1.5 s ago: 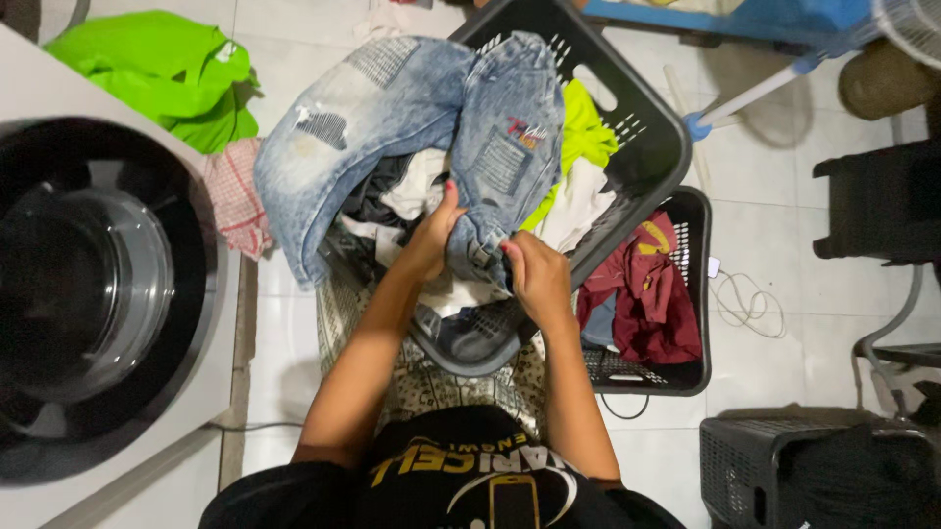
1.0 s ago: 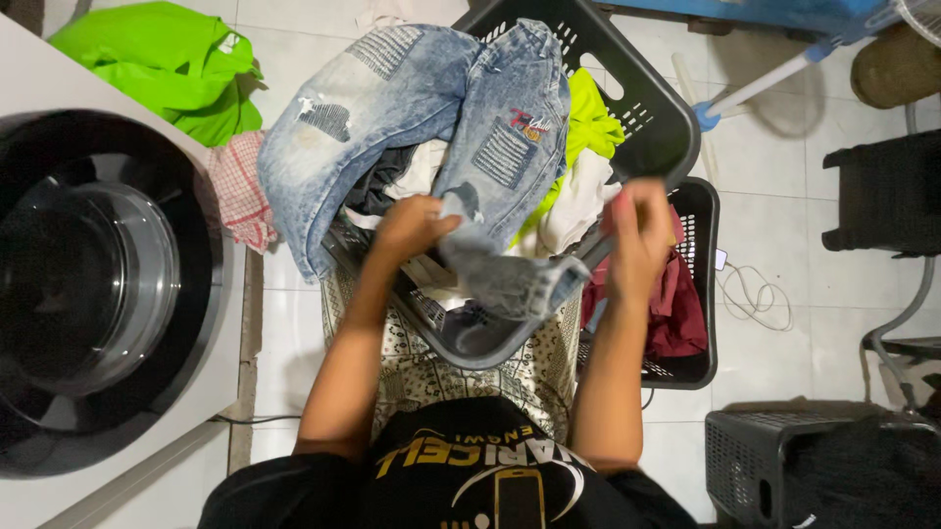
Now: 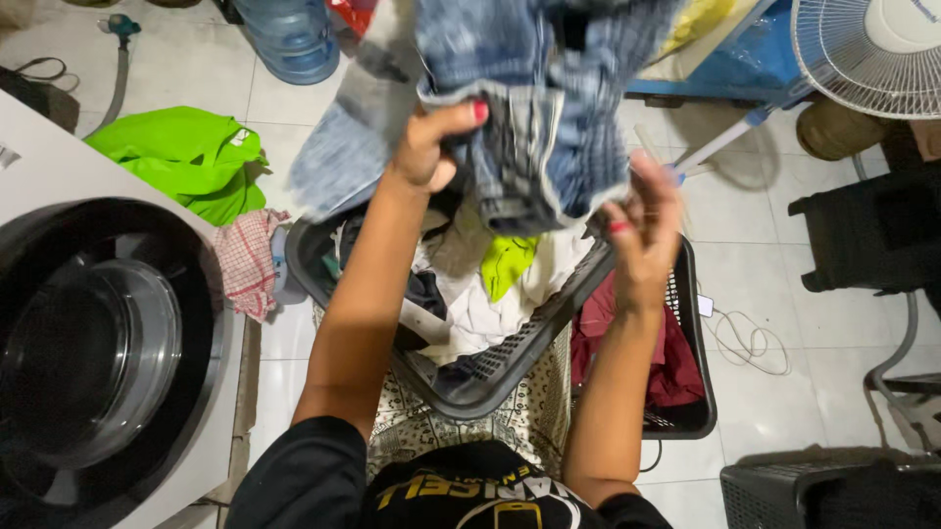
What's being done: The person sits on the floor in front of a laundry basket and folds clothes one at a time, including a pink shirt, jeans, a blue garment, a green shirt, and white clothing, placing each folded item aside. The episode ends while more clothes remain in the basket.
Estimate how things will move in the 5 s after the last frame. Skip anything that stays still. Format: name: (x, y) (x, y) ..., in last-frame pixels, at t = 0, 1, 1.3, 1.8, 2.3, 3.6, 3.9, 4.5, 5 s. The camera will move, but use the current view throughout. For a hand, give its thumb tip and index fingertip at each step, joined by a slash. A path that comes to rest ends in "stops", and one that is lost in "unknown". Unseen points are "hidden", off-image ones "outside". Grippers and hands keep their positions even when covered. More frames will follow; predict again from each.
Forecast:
light blue denim jeans: (493, 103) (471, 247) (470, 265) (498, 236) (457, 230) (449, 253) (446, 251) (453, 238) (457, 253)
left hand: (470, 124)/(479, 92) (466, 237)/(478, 224) (443, 233)/(454, 217) (480, 281)/(442, 234) (422, 242)/(439, 232) (394, 198)/(439, 203) (386, 185)/(406, 197) (397, 252)/(399, 197) (437, 241)/(440, 220)
right hand: (596, 232)/(639, 183) (536, 250)/(551, 206) (550, 273)/(533, 249) (595, 232)/(562, 212) (545, 259)/(585, 212) (535, 308)/(525, 242) (488, 271)/(483, 248) (493, 245)/(489, 236) (504, 248)/(506, 237)

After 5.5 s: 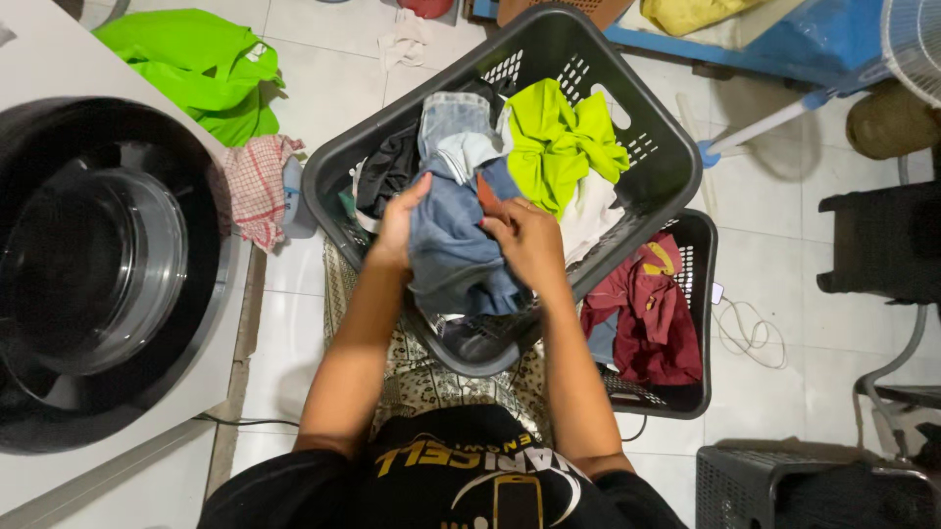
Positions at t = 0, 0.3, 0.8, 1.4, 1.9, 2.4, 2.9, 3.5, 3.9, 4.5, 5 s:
light blue denim jeans: (463, 213) (483, 212) (501, 223) (482, 219) (506, 179) (495, 145) (485, 146) (478, 152) (572, 132) (516, 115) (519, 121)
left hand: (424, 179)/(455, 186) (455, 167)/(424, 142) (480, 201)/(475, 212) (458, 179)/(473, 193) (469, 136)/(451, 125) (539, 152)/(481, 116) (497, 173)/(493, 173) (522, 224)/(505, 167) (476, 87)/(464, 48) (513, 201)/(509, 197) (514, 182)/(530, 180)
right hand: (491, 223)/(498, 206) (569, 182)/(535, 163) (581, 174)/(592, 183) (501, 223)/(506, 217) (614, 167)/(607, 160) (601, 164)/(597, 161) (560, 182)/(588, 161) (538, 189)/(544, 188) (683, 253)/(670, 248) (512, 233)/(510, 227) (525, 231)/(534, 212)

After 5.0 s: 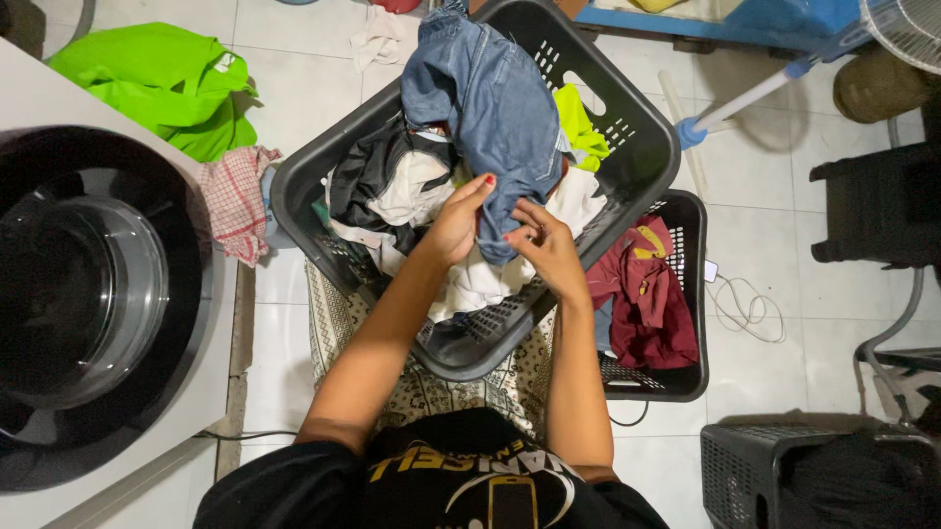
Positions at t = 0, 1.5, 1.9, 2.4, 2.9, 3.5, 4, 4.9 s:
light blue denim jeans: (493, 118) (490, 130) (492, 143) (490, 129) (488, 128) (490, 133) (490, 128) (597, 113)
left hand: (493, 180)/(509, 177) (482, 202)/(504, 201) (489, 183)/(475, 207) (484, 211)/(468, 217) (467, 201)/(478, 181) (457, 182)/(476, 176) (486, 201)/(502, 200) outside
right hand: (508, 228)/(516, 208) (546, 186)/(540, 199) (542, 220)/(518, 224) (552, 222)/(524, 209) (545, 206)/(525, 190) (554, 233)/(561, 227) (535, 238)/(540, 232) (722, 274)/(715, 288)

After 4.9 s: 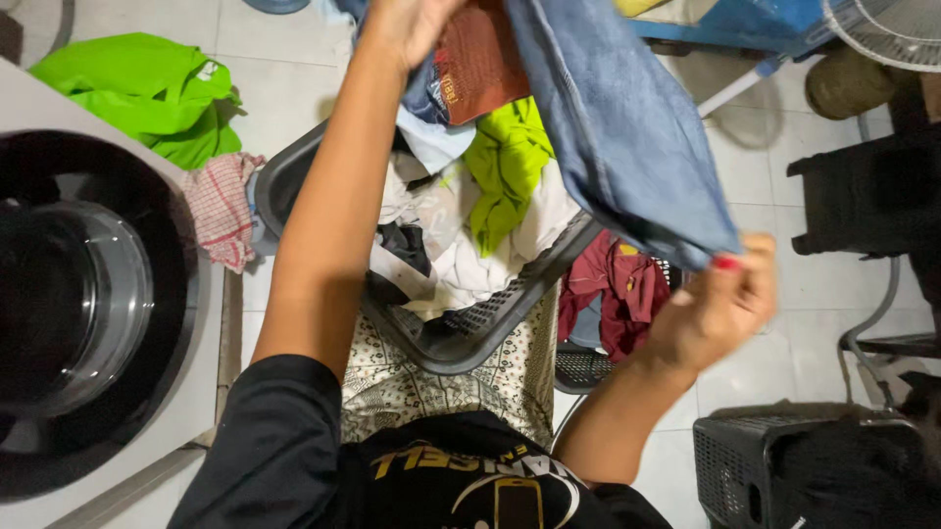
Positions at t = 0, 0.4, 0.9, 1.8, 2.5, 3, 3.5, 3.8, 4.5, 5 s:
light blue denim jeans: (581, 103) (453, 111) (446, 112) (431, 147) (480, 192) (479, 223) (460, 232) (449, 226) (476, 215) (482, 101)
left hand: outside (518, 217)/(499, 189) (475, 208)/(492, 206) (409, 126)/(404, 76) (442, 141)/(456, 141) (452, 197)/(457, 156) (446, 170)/(461, 164) (409, 159)/(432, 153) (441, 196)/(445, 207) outside
right hand: (711, 257)/(705, 272) (573, 194)/(563, 216) (574, 204)/(572, 214) (523, 187)/(528, 172) (551, 140)/(587, 103) (531, 170)/(521, 147) (493, 227)/(484, 203) (483, 231)/(485, 222) (534, 173)/(537, 186) (654, 95)/(642, 85)

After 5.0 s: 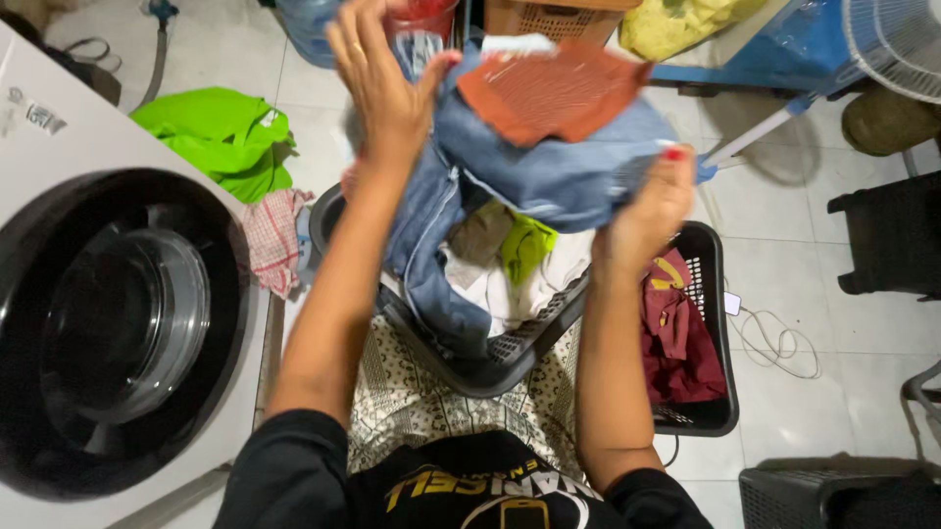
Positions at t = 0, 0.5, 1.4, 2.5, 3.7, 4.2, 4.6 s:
light blue denim jeans: (507, 162) (460, 226) (471, 257) (473, 215) stops
left hand: (458, 50)/(383, 22) (491, 258)/(488, 233) (548, 269)/(554, 262) (545, 252)/(519, 243) (495, 264)/(507, 249) (519, 255)/(519, 235) (523, 296)/(543, 246)
right hand: (669, 153)/(659, 142) (579, 201)/(569, 214) (554, 269)/(539, 246) (559, 215)/(567, 238) (547, 244)/(568, 236) (547, 283)/(541, 269) (548, 275)/(548, 265)

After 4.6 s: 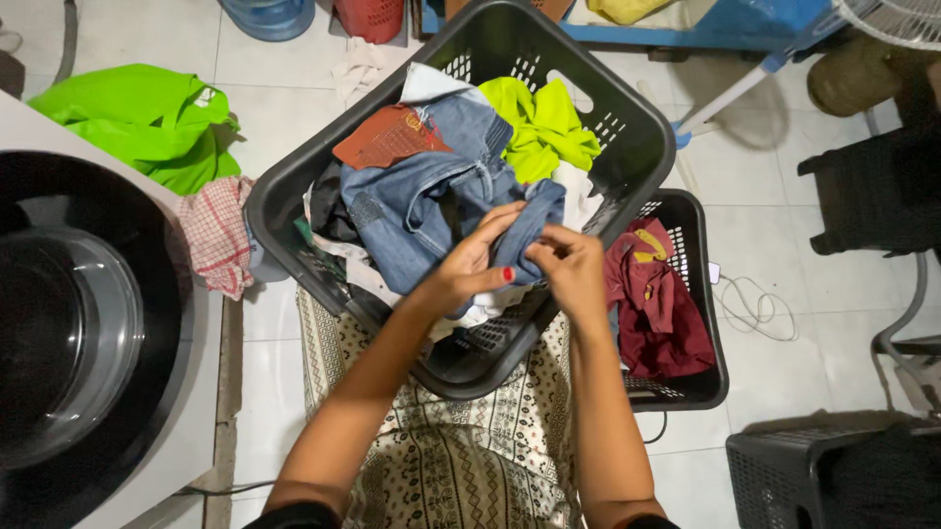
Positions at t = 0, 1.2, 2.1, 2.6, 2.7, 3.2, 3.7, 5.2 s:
light blue denim jeans: (441, 191) (454, 196) (453, 205) (449, 220) (443, 218) (445, 219) (607, 223) (630, 279)
left hand: (506, 273)/(525, 214) (486, 201)/(493, 201) (450, 215)/(468, 187) (431, 208)/(466, 205) (433, 213)/(466, 204) (508, 297)/(495, 216) (475, 203)/(474, 187) (441, 238)/(437, 218)
right hand: (531, 249)/(530, 238) (496, 214)/(515, 190) (517, 239)/(519, 209) (505, 225)/(501, 216) (506, 223)/(503, 212) (534, 229)/(533, 222) outside (493, 176)/(509, 175)

